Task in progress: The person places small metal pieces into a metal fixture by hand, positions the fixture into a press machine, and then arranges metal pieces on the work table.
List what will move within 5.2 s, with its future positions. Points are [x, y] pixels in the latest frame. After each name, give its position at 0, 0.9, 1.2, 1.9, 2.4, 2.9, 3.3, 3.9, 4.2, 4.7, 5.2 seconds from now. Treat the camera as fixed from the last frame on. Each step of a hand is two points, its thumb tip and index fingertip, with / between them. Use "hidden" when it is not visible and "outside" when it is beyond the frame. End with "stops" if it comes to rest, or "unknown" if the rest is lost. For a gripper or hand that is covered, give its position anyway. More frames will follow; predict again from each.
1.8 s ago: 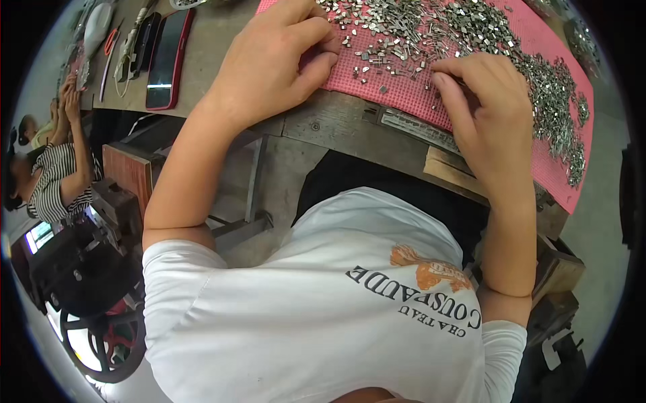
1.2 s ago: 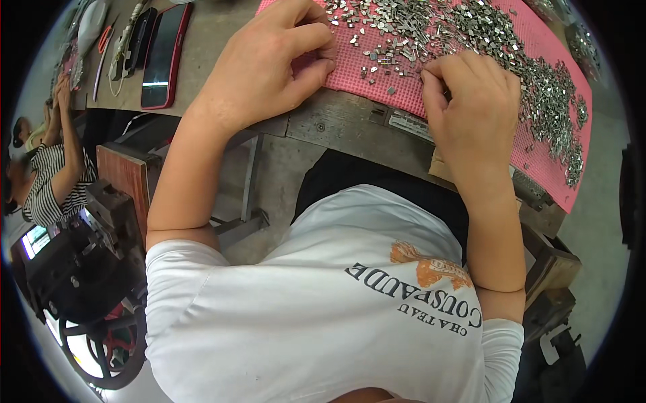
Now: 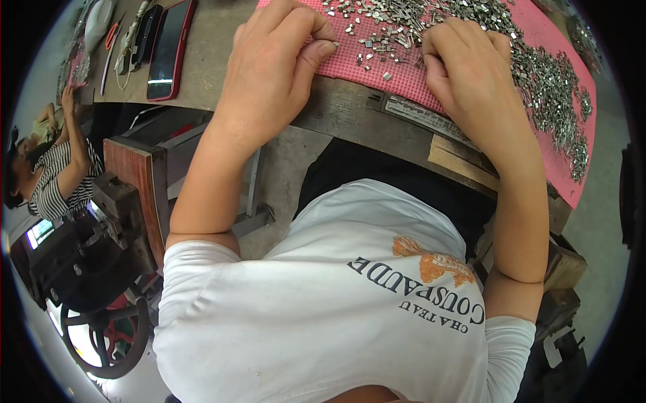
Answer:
left hand: [329, 50]/[326, 42] [483, 163]/[491, 157] [481, 159]/[494, 159] [481, 158]/[494, 155] [487, 165]/[500, 158] [484, 166]/[503, 142] [494, 170]/[511, 159] [370, 58]/[373, 39] [306, 36]/[299, 21] [338, 35]/[312, 29] [321, 29]/[338, 21]
right hand: [435, 61]/[437, 55] [510, 178]/[520, 176] [504, 176]/[513, 169] [507, 173]/[516, 168] [509, 177]/[515, 173] [503, 173]/[510, 167] [510, 177]/[514, 170] [515, 173]/[518, 159] [506, 160]/[510, 147] [488, 149]/[490, 136] [486, 146]/[487, 134]

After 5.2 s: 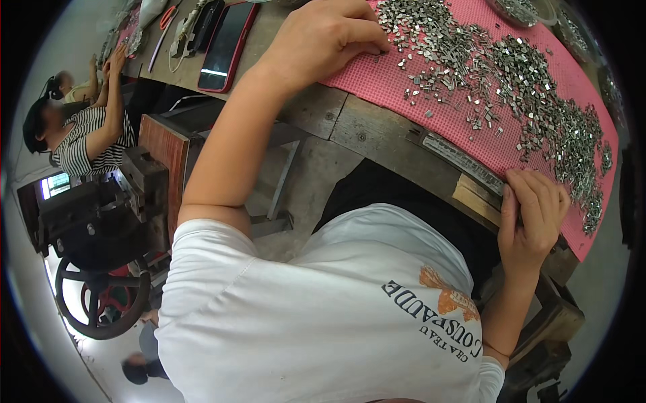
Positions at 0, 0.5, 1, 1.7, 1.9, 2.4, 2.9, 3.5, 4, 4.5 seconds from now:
small silver metal link: hidden hidden hidden [378, 58] [372, 54] [385, 58] [409, 64] [442, 76] [517, 132] [534, 219]
left hand: [370, 45]/[387, 39] [367, 40]/[384, 45] [370, 53]/[377, 49] [356, 61]/[358, 47] [358, 61]/[365, 45] [355, 66]/[367, 55] [362, 66]/[360, 49] [365, 58]/[354, 50] [347, 57]/[336, 54] [311, 48]/[302, 42]
right hand: [510, 185]/[513, 173] [508, 185]/[511, 172] [513, 185]/[516, 171] [406, 72]/[403, 67] [388, 64]/[384, 59] [392, 57]/[393, 53] [388, 56]/[393, 54] [449, 82]/[457, 79] [523, 142]/[526, 138] [538, 225]/[543, 223]

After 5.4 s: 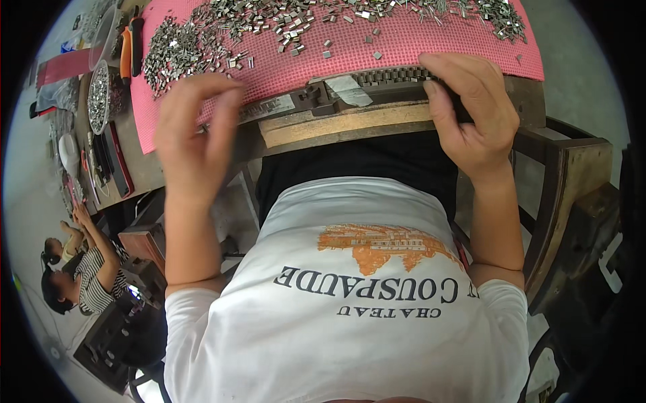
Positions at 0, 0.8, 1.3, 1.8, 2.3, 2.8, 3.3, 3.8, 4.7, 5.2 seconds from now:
long dark metal fixture: [321, 99] [321, 99] [321, 99] [321, 99] [320, 103] [329, 118] [331, 116] [345, 99] [335, 100] [340, 102]
left hand: [233, 95]/[228, 89] [379, 90]/[391, 77] [383, 90]/[393, 75] [369, 108]/[376, 68] [300, 125]/[293, 87] [302, 138]/[302, 124] [305, 139]/[304, 127] [325, 153]/[288, 90] [180, 396]/outside [281, 64]/[281, 50]
right hand: [430, 83]/[423, 67] [441, 73]/[440, 54] [442, 74]/[441, 55] [427, 91]/[428, 72] [431, 86]/[429, 68] [445, 107]/[451, 74] [445, 105]/[448, 68] [448, 95]/[448, 61] [448, 92]/[452, 62] [415, 69]/[415, 55]

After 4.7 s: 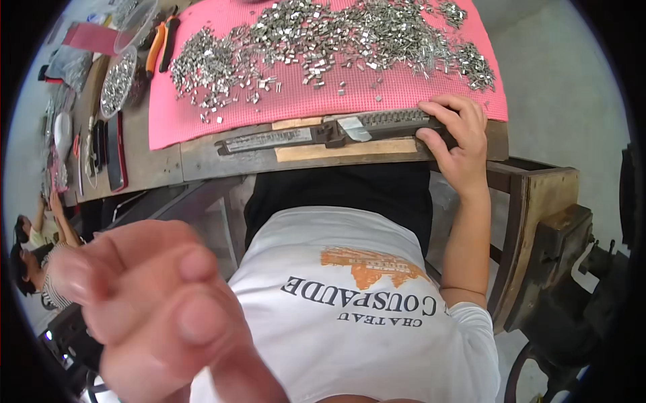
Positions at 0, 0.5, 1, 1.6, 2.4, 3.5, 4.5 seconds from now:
left hand: [164, 386]/outside [301, 93]/[305, 81] [309, 87]/[329, 82] [303, 95]/[299, 89] [307, 84]/[307, 77] [308, 86]/[307, 79] [357, 123]/[363, 114]
right hand: [427, 134]/[434, 110] [405, 113]/[406, 102] [394, 96]/[399, 95] [362, 92]/[368, 95] [353, 96]/[357, 96] [354, 91]/[355, 85] [391, 122]/[386, 107]

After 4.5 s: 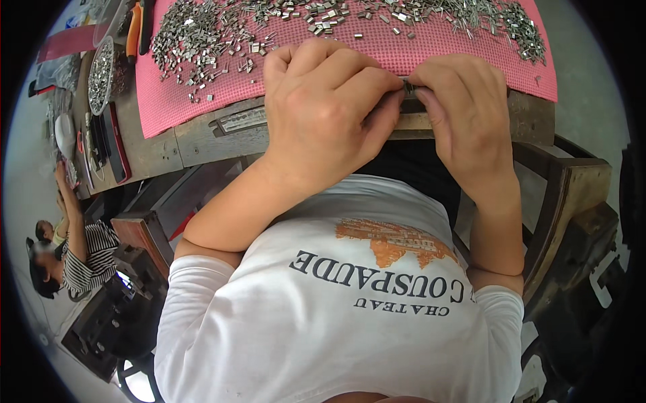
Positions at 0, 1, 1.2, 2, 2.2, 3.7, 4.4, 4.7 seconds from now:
small silver metal link: hidden hidden [336, 42] [343, 46] hidden hidden [428, 86] hidden
small silver metal link: hidden hidden hidden hidden [407, 33] [443, 64] [437, 85] hidden
left hand: [382, 94]/[390, 83] [341, 72]/[337, 56] [322, 52]/[320, 36] [327, 45]/[335, 34] [333, 45]/[338, 37] [339, 58]/[347, 46] [403, 91]/[413, 74] [447, 276]/[464, 236]
right hand: [425, 93]/[420, 75] [430, 80]/[432, 69] [425, 47]/[429, 41] [421, 39]/[425, 34] [420, 34]/[416, 26] [456, 62]/[451, 55] [455, 89]/[447, 76] [470, 81]/[463, 70]

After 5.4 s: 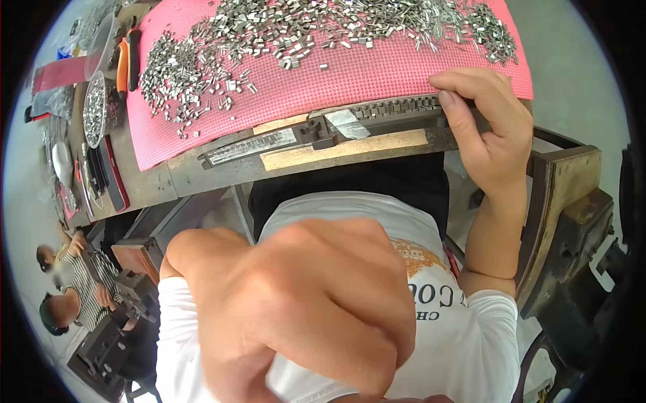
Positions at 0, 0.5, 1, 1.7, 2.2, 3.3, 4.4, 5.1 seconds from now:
small silver metal link: hidden hidden hidden hidden hidden hidden [363, 65] [419, 58]
left hand: outside/[363, 398] outside outside [296, 67]/[290, 55] [299, 72]/[294, 69] [312, 87]/[306, 81] [309, 87]/[306, 76] [313, 89]/[314, 83]
right hand: [446, 92]/[441, 82] [424, 71]/[415, 60] [436, 69]/[431, 57] [387, 46]/[387, 39] [375, 58]/[381, 56] [353, 45]/[355, 37] [375, 66]/[379, 59] [424, 64]/[424, 55]

